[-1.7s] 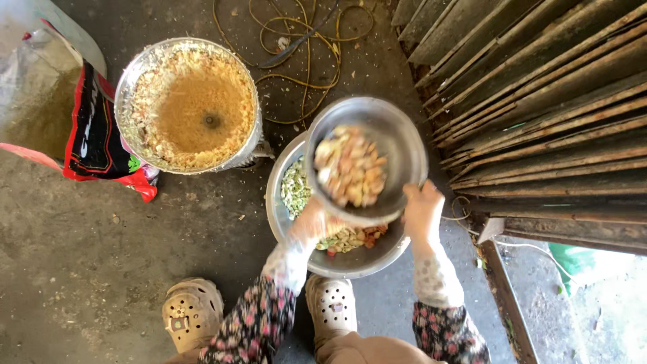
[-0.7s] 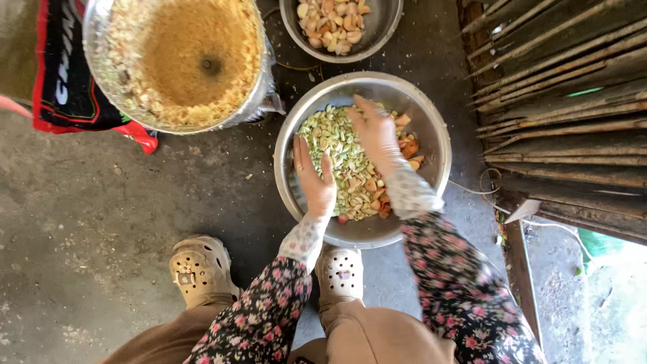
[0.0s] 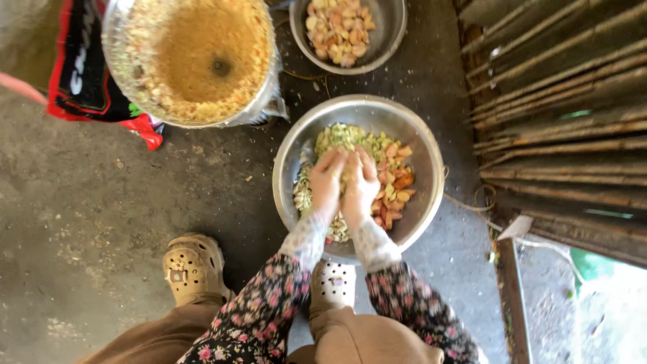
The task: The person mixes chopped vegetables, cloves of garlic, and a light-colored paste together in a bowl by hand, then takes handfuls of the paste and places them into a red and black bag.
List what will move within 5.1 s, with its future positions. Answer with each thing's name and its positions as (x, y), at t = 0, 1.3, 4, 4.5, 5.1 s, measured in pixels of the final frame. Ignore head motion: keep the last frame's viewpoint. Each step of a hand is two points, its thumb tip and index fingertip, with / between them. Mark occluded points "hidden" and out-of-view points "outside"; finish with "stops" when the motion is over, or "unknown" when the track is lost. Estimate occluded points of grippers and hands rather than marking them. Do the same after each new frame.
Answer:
handful of chopped green vegetables: (344, 172) (167, 4) hidden hidden hidden
left hand: (344, 157)/(343, 148) (167, 11)/(173, 1) unknown
right hand: (354, 157)/(356, 149) (167, 80)/outside (325, 228)/(335, 204) (342, 168)/(356, 149) (338, 173)/(341, 164)

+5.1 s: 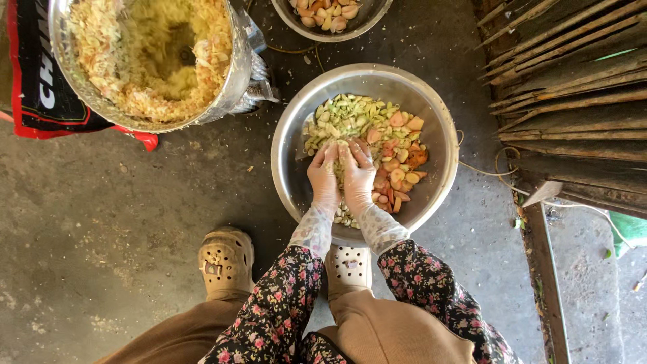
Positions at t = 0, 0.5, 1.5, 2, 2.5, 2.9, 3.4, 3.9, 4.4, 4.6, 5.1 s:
handful of chopped green vegetables: (341, 162) (381, 159) (102, 9) hidden hidden hidden hidden hidden hidden hidden hidden
left hand: (333, 146)/(335, 139) (380, 156)/(379, 142) outside outside (157, 5)/(167, 14) unknown
right hand: (344, 150)/(347, 140) (388, 158)/(390, 139) (116, 88)/(135, 36) (144, 117)/outside (168, 71)/(164, 7) (194, 85)/(188, 57) (117, 126)/(108, 107) (163, 122)/outside (185, 62)/(197, 22) (122, 1)/outside (95, 101)/(109, 89)

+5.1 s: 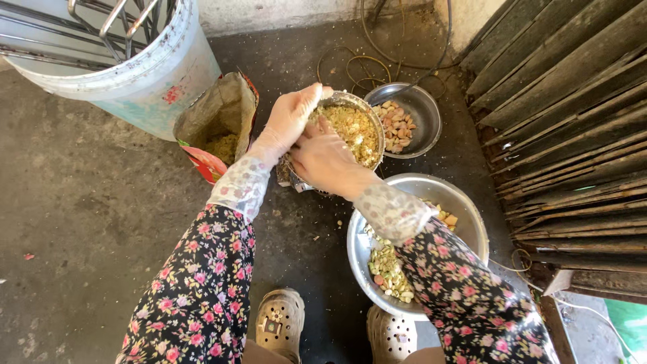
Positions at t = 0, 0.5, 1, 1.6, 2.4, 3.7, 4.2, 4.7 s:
left hand: (316, 87)/(326, 91) (329, 100)/(338, 109) (333, 105)/(329, 120) (315, 91)/(322, 97) (330, 101)/(335, 100) (309, 86)/(325, 96) (320, 89)/(333, 92) (327, 104)/(332, 104)
right hand: (293, 161)/(297, 156) (315, 173)/(314, 140) (342, 169)/(345, 138) (332, 113)/(338, 103) (316, 181)/(309, 165) (329, 111)/(337, 104) (290, 156)/(296, 154) (318, 175)/(324, 134)

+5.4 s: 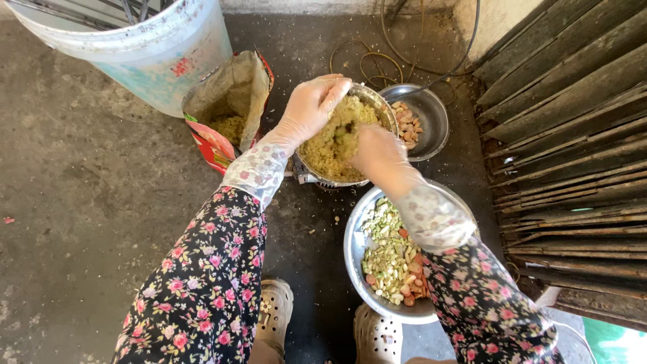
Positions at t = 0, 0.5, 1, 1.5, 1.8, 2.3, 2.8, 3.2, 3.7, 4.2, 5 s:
left hand: (347, 85)/(347, 83) (337, 69)/(350, 81) (349, 87)/(350, 87) (353, 93)/(347, 93) (349, 87)/(347, 80) (346, 77)/(355, 82) (347, 87)/(350, 87) (348, 88)/(341, 98) (342, 77)/(347, 85) (335, 78)/(345, 85) (355, 106)/(341, 112)
right hand: (350, 156)/(361, 138) (310, 124)/(316, 119) (330, 166)/(326, 156) (357, 161)/(366, 134) (360, 138)/(373, 125) (312, 131)/(315, 132) (337, 171)/(326, 157) (350, 164)/(361, 121) (358, 109)/(367, 108) (305, 148)/(306, 147) (350, 168)/(363, 132)

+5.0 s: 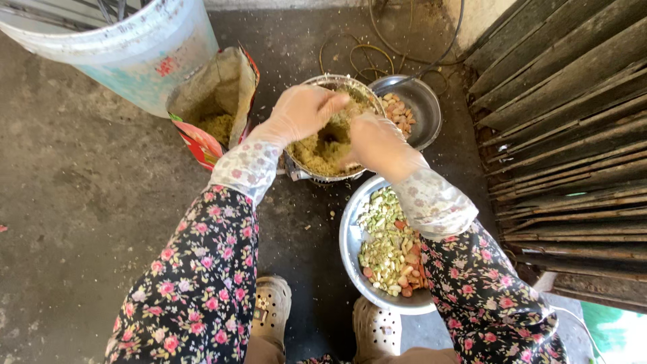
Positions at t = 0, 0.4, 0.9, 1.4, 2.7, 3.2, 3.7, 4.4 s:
left hand: (347, 101)/(333, 108) (333, 80)/(334, 79) (328, 71)/(339, 80) (335, 80)/(335, 85) (328, 70)/(335, 74) (331, 78)/(335, 78) (332, 77)/(334, 76) (326, 69)/(334, 75)
right hand: (345, 164)/(356, 128) (336, 114)/(348, 99) (304, 149)/(309, 155) (350, 169)/(348, 124) (297, 134)/(302, 139) (331, 168)/(344, 113) (350, 146)/(357, 124) (303, 115)/(307, 116)

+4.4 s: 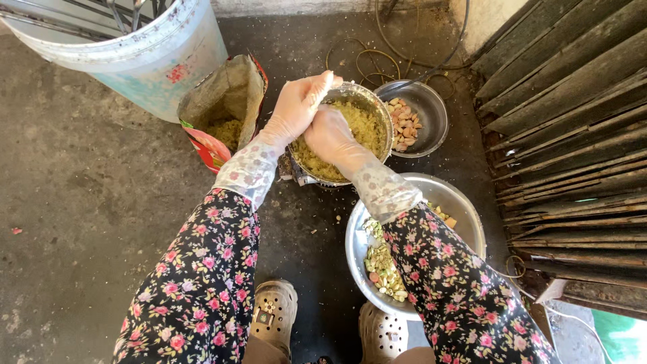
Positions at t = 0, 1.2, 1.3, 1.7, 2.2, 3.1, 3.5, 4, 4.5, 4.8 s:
left hand: (327, 76)/(336, 82) (331, 82)/(334, 85) (331, 79)/(335, 79) (331, 79)/(336, 83) (324, 79)/(334, 84) (268, 164)/(270, 163) (273, 146)/(274, 153) (296, 124)/(300, 125) (283, 110)/(285, 116) (274, 112)/(281, 104)
right hand: (305, 120)/(309, 121) (350, 150)/(360, 122) (350, 154)/(357, 138) (336, 97)/(340, 96) (306, 167)/(312, 169) (338, 125)/(340, 100) (338, 124)/(336, 107) (334, 115)/(340, 112) (336, 112)/(331, 108) (340, 93)/(335, 99)

